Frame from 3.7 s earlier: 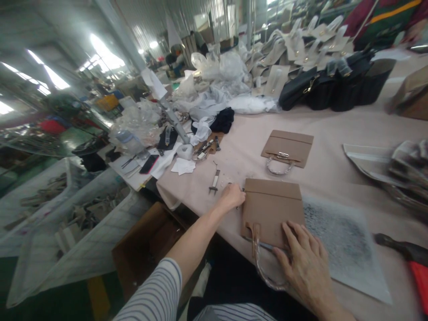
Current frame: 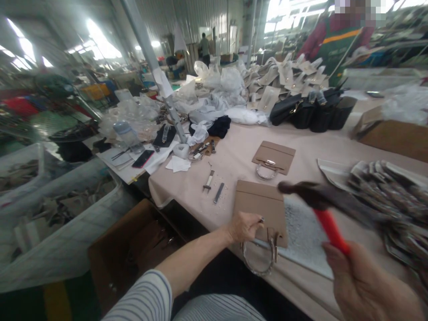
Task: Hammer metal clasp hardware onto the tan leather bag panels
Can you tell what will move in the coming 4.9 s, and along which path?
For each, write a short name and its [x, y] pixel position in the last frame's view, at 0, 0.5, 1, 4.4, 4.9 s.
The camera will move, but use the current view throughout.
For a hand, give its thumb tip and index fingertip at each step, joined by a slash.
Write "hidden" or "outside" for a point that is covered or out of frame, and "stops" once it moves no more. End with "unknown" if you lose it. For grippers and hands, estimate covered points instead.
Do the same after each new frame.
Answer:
thin metal rod punch: [261, 221] [262, 224] [258, 224] [227, 201] [227, 201]
left hand: [261, 227]/[261, 228] [262, 227]/[262, 229] [262, 228]/[263, 229] [177, 238]/[177, 239] [252, 188]/[256, 187]

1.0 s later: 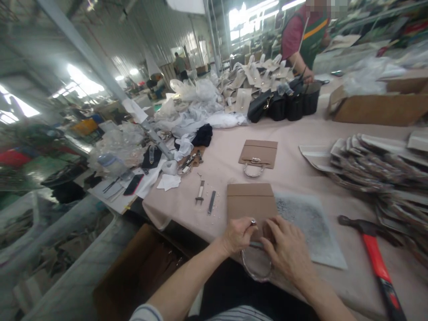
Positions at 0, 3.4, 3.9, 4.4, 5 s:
tan leather bag panel with handle and silver clasp: [258, 153] [258, 153] [258, 153] [261, 151] [265, 214]
thin metal rod punch: [253, 223] [221, 206] stops
left hand: [255, 227]/[257, 228] [180, 256]/[180, 257] [240, 188]/[244, 187] [260, 169]/[261, 170] [275, 293]/[271, 289]

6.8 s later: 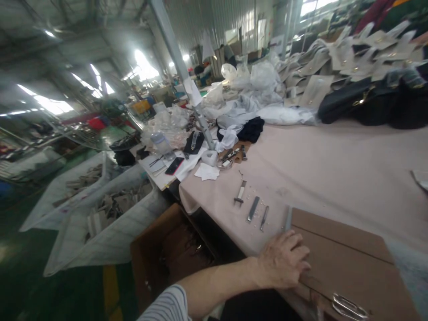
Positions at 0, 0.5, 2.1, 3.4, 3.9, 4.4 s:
tan leather bag panel with handle and silver clasp: [348, 272] hidden [360, 295] [359, 296] [361, 296] [358, 299]
two-pronged metal punch: [240, 193] [242, 189] [297, 265] [282, 267] [286, 273] [289, 277]
left hand: [312, 266]/[308, 254] [247, 200]/[241, 199] [317, 285]/[314, 281] [299, 283]/[298, 281] [304, 294]/[302, 289] [308, 299]/[307, 294]

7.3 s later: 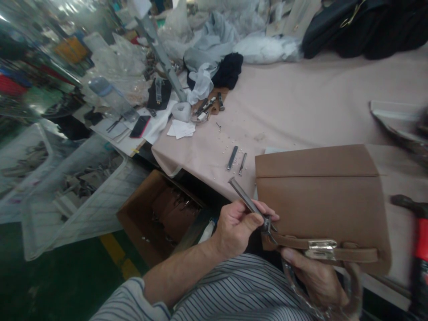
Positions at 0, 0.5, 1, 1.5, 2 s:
two-pronged metal punch: [250, 204] [257, 206] [260, 201] stops
left hand: [265, 215]/[265, 213] [272, 218]/[273, 213] [273, 210]/[273, 206] [277, 209]/[275, 206] [279, 211]/[276, 206]

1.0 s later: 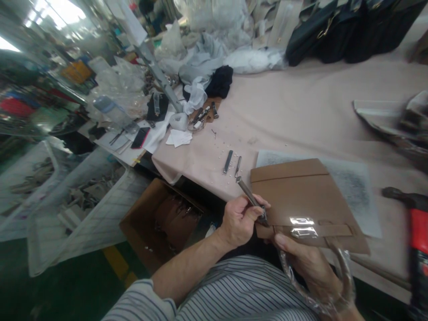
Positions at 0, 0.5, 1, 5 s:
tan leather bag panel with handle and silver clasp: [303, 203] [305, 204] [305, 204] [293, 176]
two-pronged metal punch: [252, 199] [253, 198] [255, 197] [273, 182]
left hand: [263, 207]/[264, 204] [265, 205]/[266, 203] [268, 206]/[267, 203] [272, 187]/[273, 186]

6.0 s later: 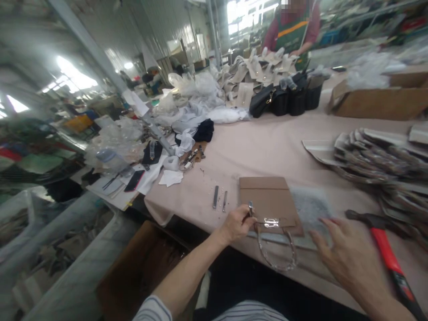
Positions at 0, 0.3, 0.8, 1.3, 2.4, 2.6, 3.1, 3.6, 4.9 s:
two-pronged metal punch: [251, 210] [239, 202] [201, 186] [202, 193] [202, 193] [202, 193] [206, 190] [250, 194] [264, 198]
left hand: [254, 219]/[254, 215] [246, 206]/[248, 208] [203, 193]/[202, 197] [235, 209]/[237, 206] [255, 221]/[257, 221] [235, 204]/[237, 205] [214, 191]/[210, 190] [260, 200]/[256, 198] [275, 201]/[274, 209]
right hand: [314, 229]/[314, 223] [271, 225]/[272, 214] [272, 225]/[273, 215] [278, 225]/[285, 217] [289, 228]/[289, 223] [288, 224]/[287, 222] [292, 229]/[290, 224] [292, 227]/[282, 225] [286, 233]/[279, 228]

